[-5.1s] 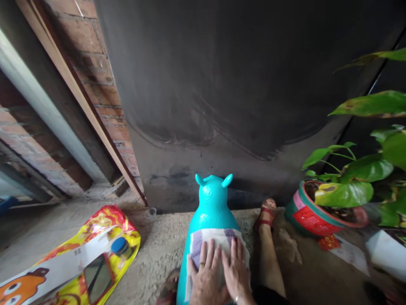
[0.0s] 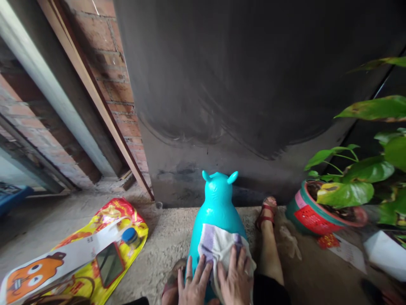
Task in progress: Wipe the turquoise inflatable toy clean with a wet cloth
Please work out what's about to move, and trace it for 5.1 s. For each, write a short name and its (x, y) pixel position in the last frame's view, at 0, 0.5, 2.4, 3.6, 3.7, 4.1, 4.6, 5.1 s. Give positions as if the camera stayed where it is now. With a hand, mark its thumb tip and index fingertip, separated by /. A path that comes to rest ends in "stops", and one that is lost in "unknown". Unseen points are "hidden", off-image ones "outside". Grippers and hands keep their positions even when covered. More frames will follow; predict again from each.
white cloth with purple stripes: (225, 252) (215, 265) (214, 251) (222, 279) (223, 278) (231, 234) (219, 251) (216, 231)
right hand: (220, 261)/(233, 248) (223, 284)/(229, 261) (233, 224)/(232, 216) (248, 267)/(239, 262) (247, 265)/(244, 270) (252, 211)/(247, 214) (247, 279)/(241, 276) (222, 230)/(226, 218)

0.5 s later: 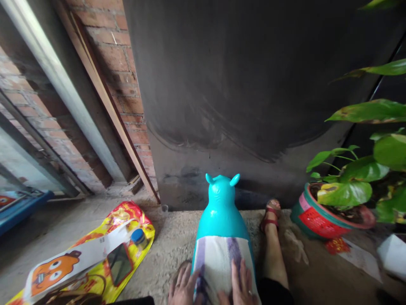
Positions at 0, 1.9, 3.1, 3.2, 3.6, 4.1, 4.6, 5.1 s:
white cloth with purple stripes: (219, 267) (218, 253) (225, 277) (225, 277) (232, 232) (223, 251) (220, 233) (221, 246)
right hand: (227, 285)/(233, 263) (236, 226)/(236, 218) (249, 265)/(241, 260) (249, 264)/(245, 268) (250, 210)/(246, 214) (250, 280)/(245, 277) (226, 232)/(229, 221) (226, 251)/(230, 236)

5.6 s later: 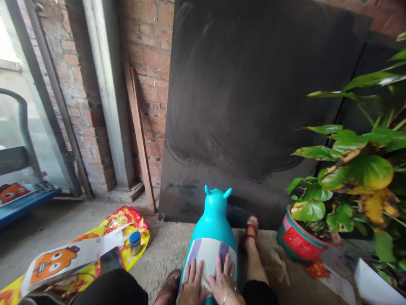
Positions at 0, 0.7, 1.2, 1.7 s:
white cloth with purple stripes: (210, 261) (211, 246) (212, 252) (211, 260)
left hand: (206, 292)/(200, 265) (208, 269)/(201, 248) (211, 281)/(202, 254) (207, 292)/(202, 261)
right hand: (213, 279)/(219, 257) (213, 253)/(218, 239) (214, 249)/(220, 238) (214, 277)/(220, 260)

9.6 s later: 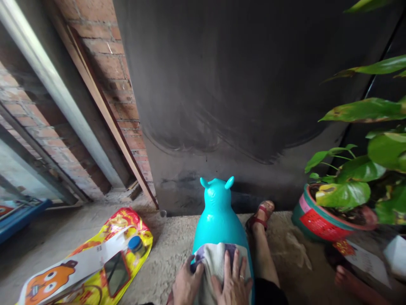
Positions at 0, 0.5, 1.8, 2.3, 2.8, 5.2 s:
white cloth with purple stripes: (219, 269) (219, 271) (218, 239) (218, 234) (219, 261) (207, 244)
left hand: (199, 264)/(195, 256) (199, 254)/(199, 258) (212, 244)/(206, 230) (213, 236)/(205, 224) (212, 270)/(205, 252) (202, 273)/(203, 262)
right hand: (219, 275)/(228, 254) (217, 278)/(229, 257) (218, 248)/(222, 234) (215, 246)/(217, 229) (215, 277)/(218, 264) (202, 248)/(198, 238)

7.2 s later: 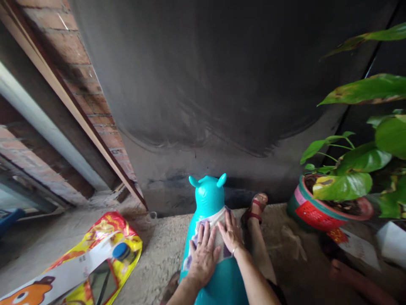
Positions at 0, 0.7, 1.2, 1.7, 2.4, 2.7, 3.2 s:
white cloth with purple stripes: (213, 237) (213, 247) (211, 258) (213, 276) (212, 273) (213, 271) (212, 246)
left hand: (216, 247)/(215, 227) (209, 273)/(206, 250) (204, 277)/(198, 253) outside/(200, 276) outside/(203, 276) (208, 294)/(200, 268) (209, 268)/(203, 246)
right hand: (221, 223)/(226, 211) (213, 246)/(221, 230) (213, 251)/(217, 234) (212, 286)/(220, 261) (214, 285)/(222, 257) (213, 274)/(220, 252) (215, 253)/(221, 237)

